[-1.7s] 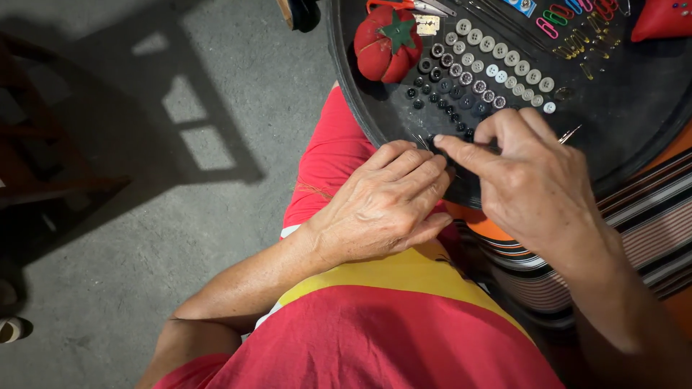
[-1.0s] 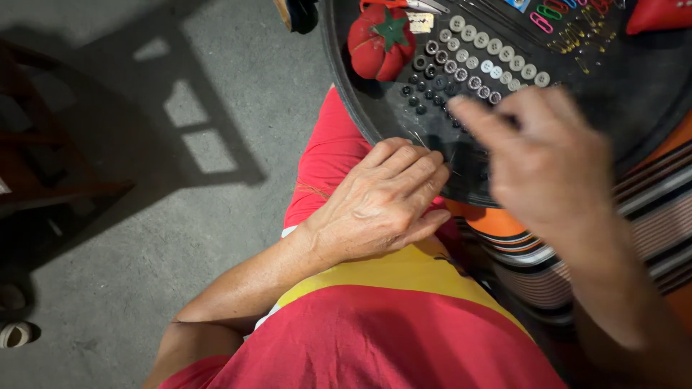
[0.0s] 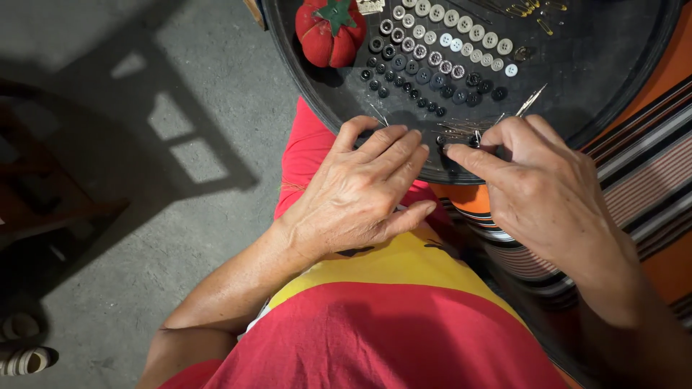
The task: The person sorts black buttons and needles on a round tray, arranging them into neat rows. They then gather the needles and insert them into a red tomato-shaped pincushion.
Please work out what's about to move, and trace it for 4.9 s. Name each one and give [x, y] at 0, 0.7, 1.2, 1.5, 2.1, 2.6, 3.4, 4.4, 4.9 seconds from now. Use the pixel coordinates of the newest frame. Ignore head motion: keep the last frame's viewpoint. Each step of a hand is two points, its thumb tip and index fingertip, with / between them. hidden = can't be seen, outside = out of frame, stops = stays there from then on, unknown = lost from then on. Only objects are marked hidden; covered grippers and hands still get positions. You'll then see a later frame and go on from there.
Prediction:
small black button: [444, 149] [390, 108] [385, 103] stops
small black button: [440, 139] [440, 139] [440, 139] [433, 129] [408, 120] [399, 117] stops
small black button: hidden hidden hidden hidden hidden hidden [498, 135] [448, 129] [403, 126]
left hand: [428, 209]/[419, 149] [416, 217]/[414, 161] [415, 216]/[415, 156] [416, 217]/[417, 157] [415, 219]/[418, 160] [417, 220]/[419, 161] [451, 229]/[461, 159] [415, 198]/[404, 149] [410, 193]/[390, 143]
right hand: [498, 175]/[454, 147] [446, 139]/[401, 108] [485, 134]/[456, 118] [472, 149]/[439, 129] [461, 145]/[423, 120] [460, 141]/[416, 117] [535, 158]/[510, 137] [459, 132]/[465, 127] [415, 130]/[411, 118]

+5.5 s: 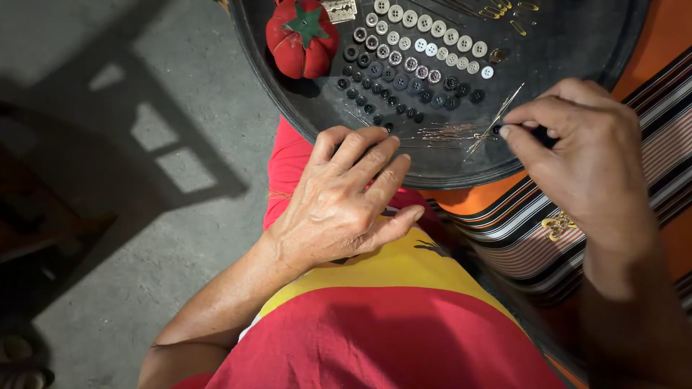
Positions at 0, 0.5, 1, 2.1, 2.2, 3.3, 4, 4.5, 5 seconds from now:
small black button: [497, 130] [496, 124] [502, 124] [401, 141] [401, 140] [397, 132] stops
left hand: [417, 211]/[402, 159] [419, 214]/[406, 164] [412, 213]/[404, 155] [405, 209]/[389, 156] [404, 209]/[390, 153] [428, 228]/[430, 167] [459, 235]/[459, 174] [454, 214]/[457, 181] [485, 161]/[503, 120]
right hand: [509, 130]/[511, 118] [498, 129]/[504, 111] [501, 122]/[509, 116] [417, 146]/[411, 135] [421, 147]/[412, 135] [498, 138]/[504, 126] [496, 141]/[503, 127] [493, 129]/[503, 131] [507, 144]/[505, 139]

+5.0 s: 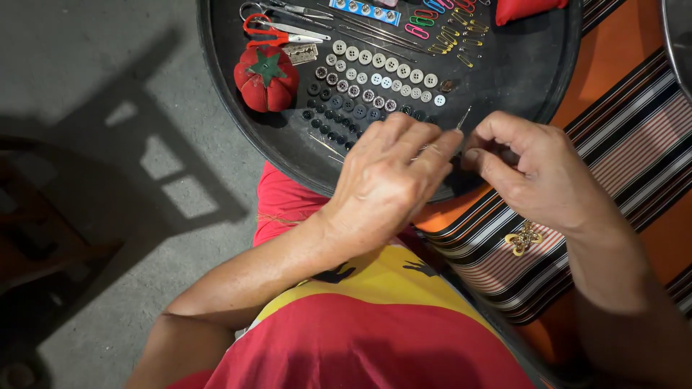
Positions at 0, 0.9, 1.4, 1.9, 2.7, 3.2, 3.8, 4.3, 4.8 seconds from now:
round black tray: [390, 44] [390, 44] [390, 44] [420, 15] [412, 21] stops
bunch of silver needles: hidden hidden [421, 148] [421, 148] [377, 135] [353, 128] [352, 123] [408, 155] [418, 152]
left hand: [445, 169]/[456, 132] [451, 173]/[461, 152] [433, 217]/[446, 189] [394, 203]/[408, 170] [340, 143]/[303, 101] [348, 158]/[313, 111] [373, 174]/[344, 127] [404, 197]/[384, 146] [417, 205]/[402, 153]
right hand: [474, 157]/[472, 153] [485, 63]/[501, 70] [513, 76]/[514, 78] [498, 161]/[493, 151] [361, 126]/[331, 100] [412, 143]/[365, 132] [406, 151]/[366, 129] [485, 173]/[441, 145] [483, 152]/[448, 117]

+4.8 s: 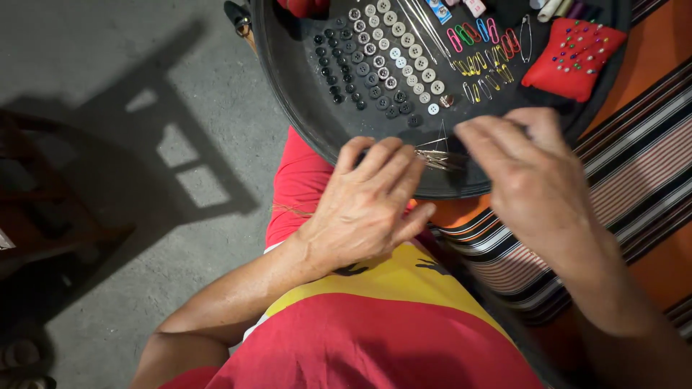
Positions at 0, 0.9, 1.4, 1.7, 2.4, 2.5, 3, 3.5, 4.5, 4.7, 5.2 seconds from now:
red tomato pincushion: [305, 5] [305, 5] outside [321, 10] [384, 126] [384, 127] [359, 115] [365, 137] [390, 119] [395, 121] [393, 129]
bunch of silver needles: [435, 159] [417, 156] [424, 145] stops
left hand: [430, 212]/[418, 159] [410, 215]/[420, 177] [326, 54]/outside [323, 38]/outside [382, 158]/[388, 84] [382, 158]/[384, 88] [378, 143]/[347, 69] [367, 156]/[365, 90] [404, 138]/[400, 71] [407, 142]/[404, 76] [403, 148]/[401, 78]
right hand: [498, 164]/[466, 126] [467, 169]/[440, 138] [392, 64]/[383, 50] [388, 67]/[379, 46] [464, 188]/[465, 171] [457, 193]/[461, 181] [463, 140]/[462, 125] [433, 143]/[436, 135] [455, 144]/[435, 130] [457, 146]/[433, 131] [457, 156]/[453, 148]

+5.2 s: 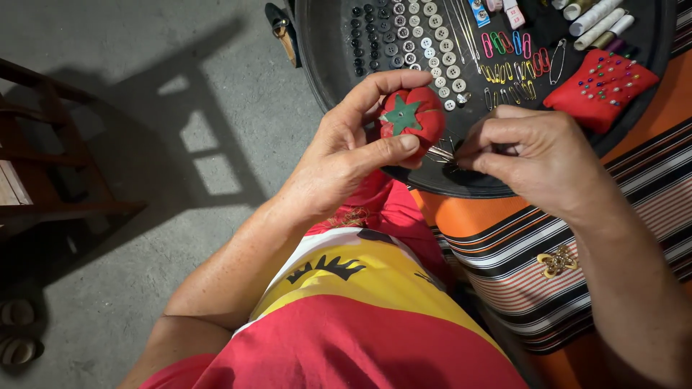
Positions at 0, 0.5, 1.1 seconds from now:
red tomato pincushion: [411, 121] [434, 136] [440, 135]
single silver needle: [456, 160] [486, 158] [479, 154]
left hand: [418, 143]/[424, 79] [438, 153]/[453, 94] [474, 152]/[469, 144]
right hand: [468, 166]/[465, 158] [507, 134]/[499, 99] [473, 160]/[501, 94]

